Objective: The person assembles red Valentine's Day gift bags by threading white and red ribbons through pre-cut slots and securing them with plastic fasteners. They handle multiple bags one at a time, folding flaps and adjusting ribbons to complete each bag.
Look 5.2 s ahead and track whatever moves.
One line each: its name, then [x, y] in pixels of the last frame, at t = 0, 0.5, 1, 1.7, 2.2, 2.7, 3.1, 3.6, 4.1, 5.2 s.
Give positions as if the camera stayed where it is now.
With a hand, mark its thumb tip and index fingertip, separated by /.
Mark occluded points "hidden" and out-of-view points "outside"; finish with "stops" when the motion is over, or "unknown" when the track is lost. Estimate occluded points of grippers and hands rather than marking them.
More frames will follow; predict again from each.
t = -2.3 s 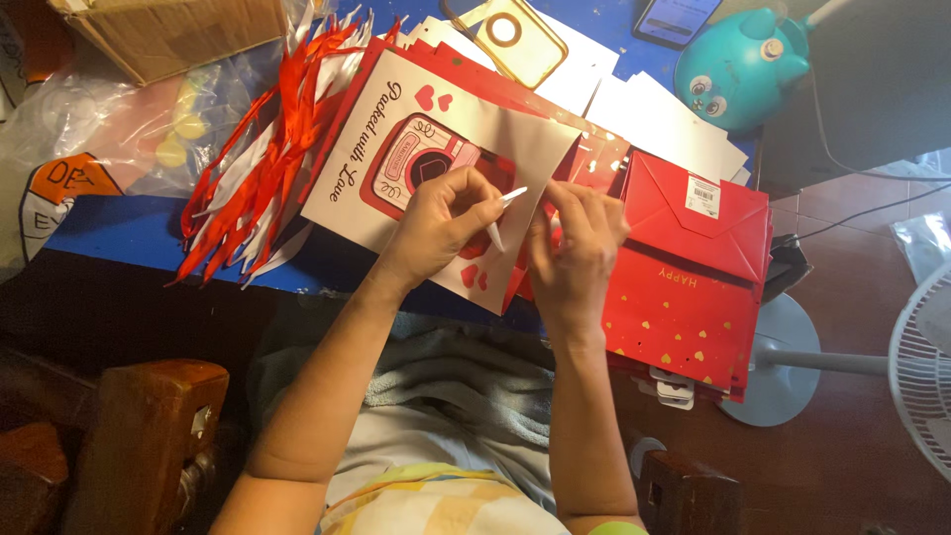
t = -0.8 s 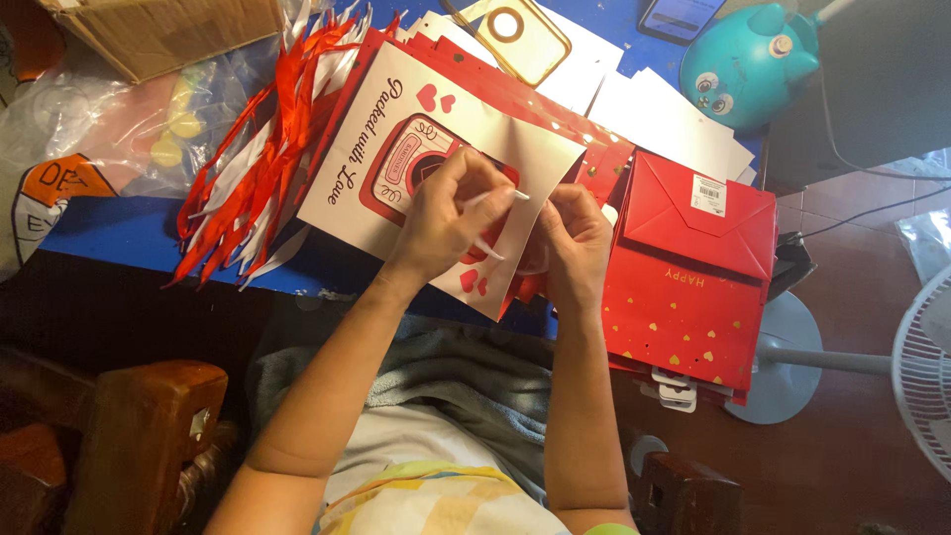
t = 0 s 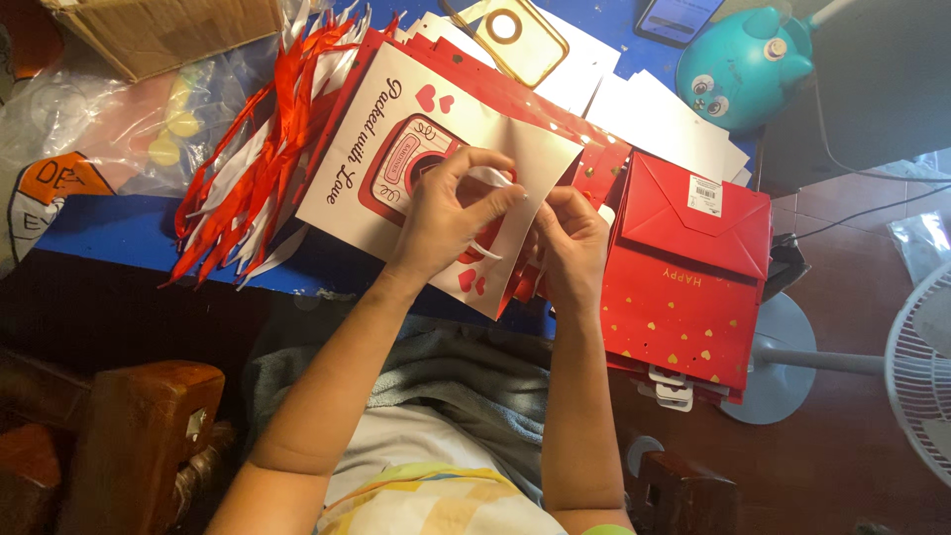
"Packed with Love" gift bag: [435, 175] [435, 181] [440, 179] [441, 178] [437, 174] [430, 175] [432, 177] [433, 175] [434, 172] [417, 164]
white ribbon: [486, 178] [470, 183] [498, 173] [478, 155] [455, 154] [466, 127] [457, 134] [453, 136] [445, 136] [343, 160]
left hand: [513, 193]/[507, 175] [502, 184]/[498, 187] [538, 199]/[525, 193] [530, 200]/[521, 188] [505, 175]/[505, 185] [515, 196]/[507, 189] [508, 192]/[503, 193] [507, 191]/[500, 189] [496, 184]/[497, 192] [482, 235]/[469, 230]
right hand: [536, 199]/[532, 203] [537, 203]/[531, 208] [542, 204]/[536, 207] [540, 204]/[534, 207] [541, 199]/[532, 200] [536, 204]/[529, 204] [532, 203]/[529, 208] [533, 203]/[530, 204] [536, 198]/[533, 202] [522, 217]/[512, 206]

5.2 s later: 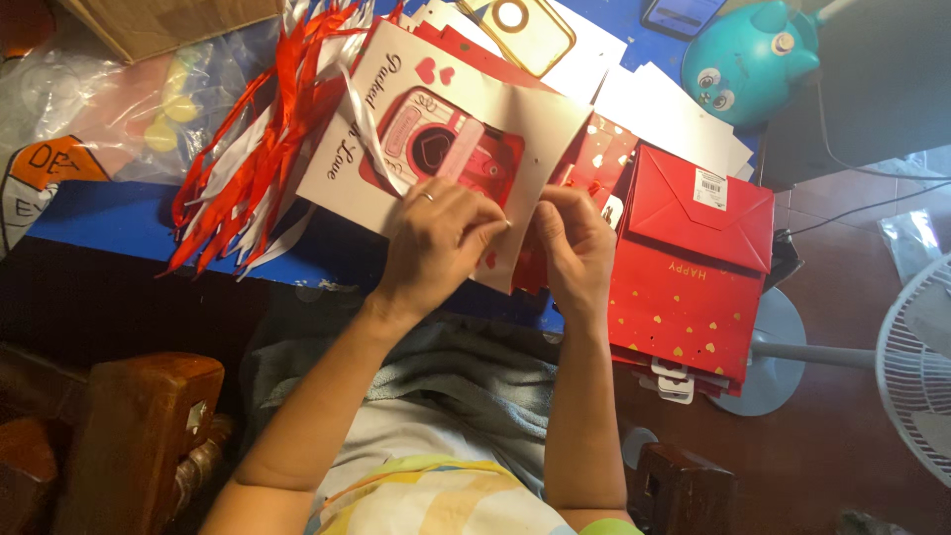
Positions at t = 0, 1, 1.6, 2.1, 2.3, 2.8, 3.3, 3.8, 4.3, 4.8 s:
"Packed with Love" gift bag: [443, 155] [442, 123] [437, 122] [441, 122] [441, 121] [439, 121] [441, 120] stops
white ribbon: [371, 149] [375, 121] [375, 129] [375, 130] [375, 131] [375, 140] [377, 139] [380, 138] [388, 140] [392, 139]
left hand: [506, 226]/[493, 221] [502, 204]/[487, 191] [511, 206]/[496, 189] [501, 210]/[502, 197] [500, 208]/[501, 197] [499, 207]/[501, 196] [500, 206]/[503, 196] stops
right hand: [543, 209]/[533, 198] [509, 216]/[514, 200] [509, 218]/[521, 207] [534, 214]/[529, 199] [520, 217]/[522, 198] [525, 215]/[535, 211] [518, 215]/[524, 206] [518, 213]/[522, 201] [523, 216]/[530, 190] [527, 211]/[535, 196]

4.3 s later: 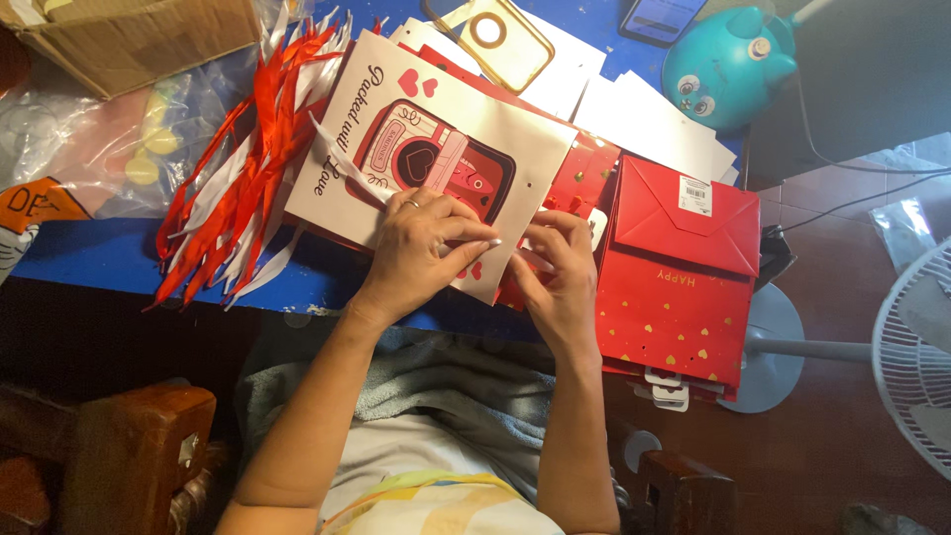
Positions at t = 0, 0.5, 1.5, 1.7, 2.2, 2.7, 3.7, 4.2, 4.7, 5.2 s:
white ribbon: [370, 187] [375, 186] [373, 184] [380, 175] [497, 235] [506, 241] [508, 245] [506, 254] [509, 251] [533, 328]
left hand: [489, 249]/[494, 236] [491, 248]/[496, 235] [498, 250]/[497, 240] [499, 243]/[492, 230] [503, 242]/[496, 224] [510, 249]/[501, 231] [511, 247]/[497, 234] [511, 255]/[497, 240] [511, 256]/[496, 241] [501, 253]/[480, 240]
right hand: [512, 255]/[517, 230] [515, 250]/[522, 235] [520, 253]/[528, 250] [521, 250]/[531, 243] [538, 249]/[540, 248] [526, 263]/[532, 243] [540, 253]/[547, 228] [557, 244]/[557, 240] [537, 251]/[539, 243] [528, 255]/[533, 230]

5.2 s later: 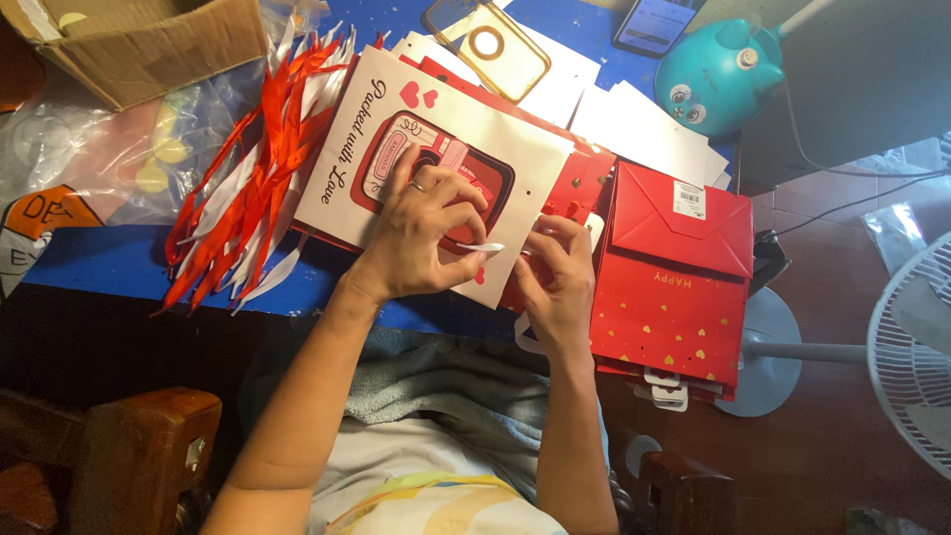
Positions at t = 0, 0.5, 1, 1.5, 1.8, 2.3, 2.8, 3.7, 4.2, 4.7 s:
"Packed with Love" gift bag: [432, 177] [432, 175] [435, 174] [438, 174] [436, 176] [438, 179] [426, 190] [335, 248] [380, 250] [439, 272]
white ribbon: [520, 325] [518, 330] [517, 330] [518, 331] [525, 345] [519, 346] [559, 313] [286, 148] [286, 171] [286, 171]
left hand: [490, 256]/[471, 245] [490, 256]/[478, 245] [496, 255]/[486, 242] [502, 253]/[492, 242] [501, 252]/[493, 242] [503, 257]/[496, 248] [490, 260]/[481, 249] [88, 264]/[61, 225] [350, 332]/[359, 298] [396, 353]/[410, 340]
right hand: [515, 258]/[519, 236] [522, 253]/[529, 256] [521, 252]/[524, 234] [515, 259]/[511, 243] [513, 259]/[513, 247] [515, 257]/[521, 255] [559, 268]/[556, 270] [188, 104]/[223, 57] [402, 341]/[409, 278] [500, 403]/[515, 338]

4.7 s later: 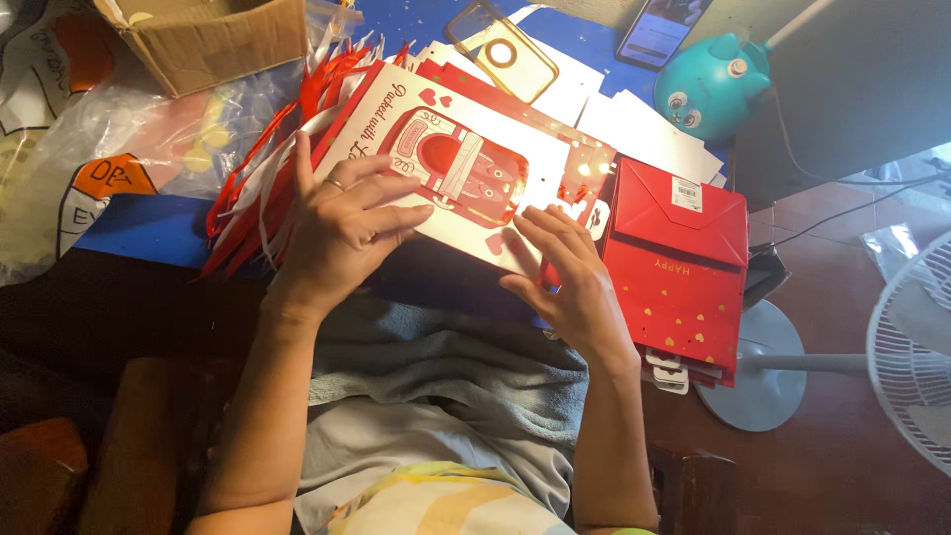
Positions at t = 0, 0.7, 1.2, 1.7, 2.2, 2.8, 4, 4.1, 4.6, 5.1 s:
"Packed with Love" gift bag: [453, 163] [454, 163] [436, 148] [437, 166] [449, 164] [455, 151] [468, 156] stops
red ribbon: hidden hidden hidden [506, 214] [530, 209] [529, 184] [531, 198] [531, 196] [520, 186] [526, 179]
white plastic hang tag: hidden hidden hidden [532, 230] [532, 230] [532, 230] [540, 223] [537, 224] [534, 207] [550, 191]
left hand: [413, 234]/[427, 217] [495, 298]/[494, 282] [474, 302]/[473, 288] [487, 258]/[492, 235] [526, 218]/[517, 207] [529, 177]/[520, 182] [532, 192]/[525, 194] [532, 189]/[526, 191] [521, 173]/[516, 176] [527, 169]/[524, 165]
right hand: [503, 285]/[518, 222] [504, 273]/[515, 210] [548, 213]/[540, 199] [588, 169]/[566, 146] [545, 225]/[556, 191] [598, 166]/[592, 141] [558, 182]/[547, 187] [554, 186]/[542, 188] [556, 170]/[536, 164] [548, 180]/[548, 171]

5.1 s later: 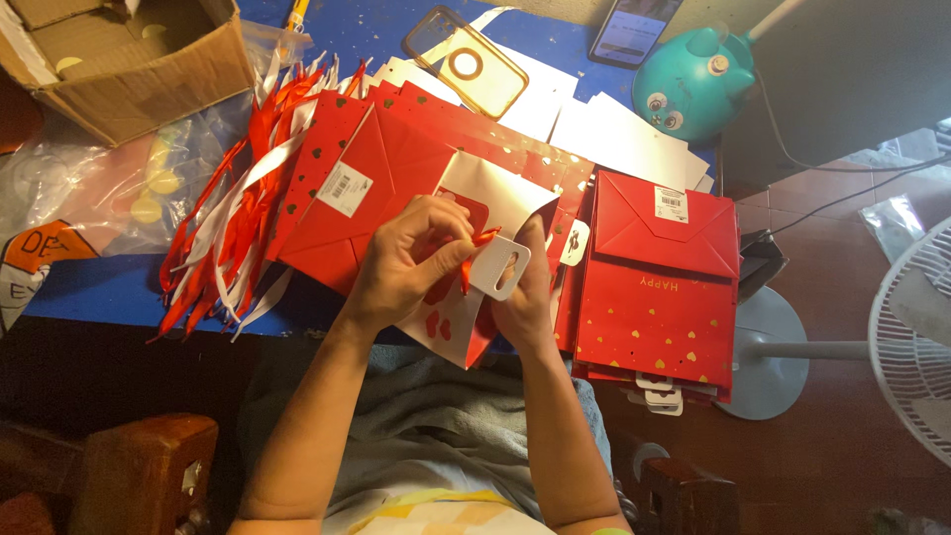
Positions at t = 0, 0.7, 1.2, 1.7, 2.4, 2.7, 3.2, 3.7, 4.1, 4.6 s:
"Packed with Love" gift bag: [416, 230] [412, 201] [397, 207] [397, 196] [390, 184] stops
red ribbon: [471, 256] [469, 216] [514, 223] [502, 307] [494, 282] [490, 288] [498, 282] [470, 210] [453, 202] [442, 195]
white plastic hang tag: [499, 266] [451, 241] [473, 255] [492, 267] [479, 246] [483, 237] stops
left hand: [468, 251]/[466, 243] [439, 258]/[452, 201] [431, 256]/[454, 212] [460, 214]/[469, 195] [478, 211]/[471, 210] [469, 207]/[467, 209] [469, 201]/[466, 203] [467, 218]/[462, 214] [482, 195]/[474, 197] [468, 195]/[459, 191]
right hand: [499, 248]/[500, 235] [475, 256]/[477, 244] [506, 236]/[487, 247] [530, 246]/[527, 232] [520, 234]/[519, 209] [491, 220]/[494, 189] [489, 216]/[489, 199] [488, 219]/[484, 207] stops

